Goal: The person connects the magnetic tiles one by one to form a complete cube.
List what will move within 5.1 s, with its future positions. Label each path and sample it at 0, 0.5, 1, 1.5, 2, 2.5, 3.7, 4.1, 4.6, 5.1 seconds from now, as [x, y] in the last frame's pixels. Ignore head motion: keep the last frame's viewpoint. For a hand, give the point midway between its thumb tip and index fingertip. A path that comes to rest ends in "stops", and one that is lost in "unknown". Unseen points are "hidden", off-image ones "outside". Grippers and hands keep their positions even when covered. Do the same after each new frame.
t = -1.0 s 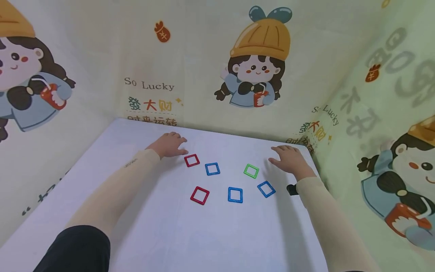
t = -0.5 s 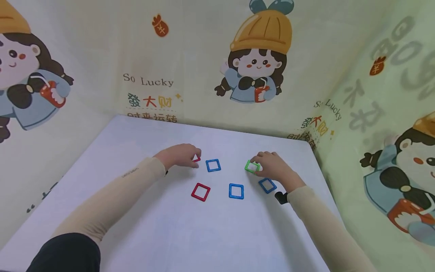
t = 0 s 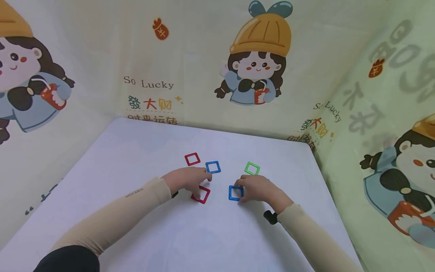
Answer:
red square magnetic tile: [200, 194] [202, 195] [204, 195] [207, 194] [208, 187] [211, 187] [214, 189] stops
blue square magnetic tile: [236, 193] [235, 194] [234, 195] [235, 195] [234, 194] [227, 195] [221, 194] stops
left hand: [204, 193] [204, 198] [204, 199] [208, 198] [210, 192] [211, 192] [215, 192] stops
right hand: [237, 198] [236, 198] [235, 199] [234, 198] [234, 197] [227, 198] [221, 197] [221, 195] [244, 184] [267, 186]

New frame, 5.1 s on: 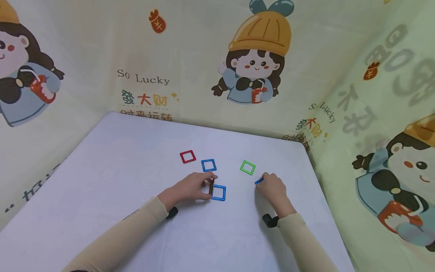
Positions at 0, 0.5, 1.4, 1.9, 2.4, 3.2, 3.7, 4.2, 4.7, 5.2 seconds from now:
blue square magnetic tile: [260, 181] [256, 181] [231, 175] [221, 178] [218, 181] [217, 180] [218, 181] [217, 179] [215, 178] [212, 177]
green square magnetic tile: [248, 168] [248, 168] [248, 168] [248, 168] [248, 168] [248, 168] [245, 167] [247, 168] [243, 165] [229, 168]
right hand: [263, 185] [258, 183] [230, 177] [220, 178] [215, 181] [216, 180] [245, 166] [250, 172] [246, 167] [232, 168]

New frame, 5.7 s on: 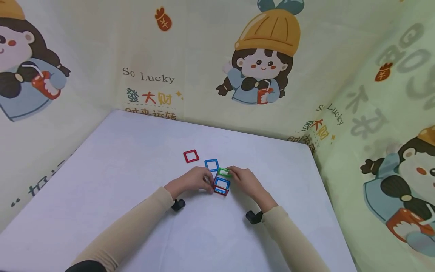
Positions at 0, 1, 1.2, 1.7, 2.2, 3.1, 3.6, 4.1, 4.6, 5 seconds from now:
blue square magnetic tile: [212, 165] [212, 165] [212, 165] [212, 165] [233, 167] [239, 169] [237, 172] [235, 177] [234, 178] [233, 180]
left hand: [213, 190] [215, 182] [215, 182] [215, 183] [217, 181] [220, 181] stops
right hand: [228, 173] [225, 175] [225, 173] [220, 171] [237, 174] [243, 174] [239, 176] [237, 179] stops

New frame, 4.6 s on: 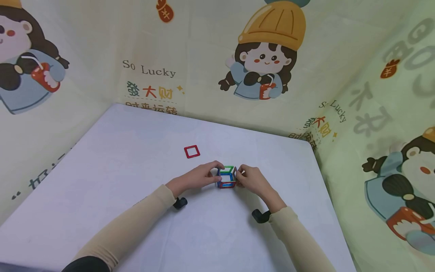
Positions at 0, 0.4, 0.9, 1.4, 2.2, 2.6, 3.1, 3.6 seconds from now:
red square magnetic tile: [192, 151] [192, 151] [192, 151] [192, 151] [194, 152] [207, 156] [230, 171] [231, 175]
left hand: [223, 176] [223, 177] [222, 175] [205, 155] [192, 152] [205, 156] [226, 174] [227, 177]

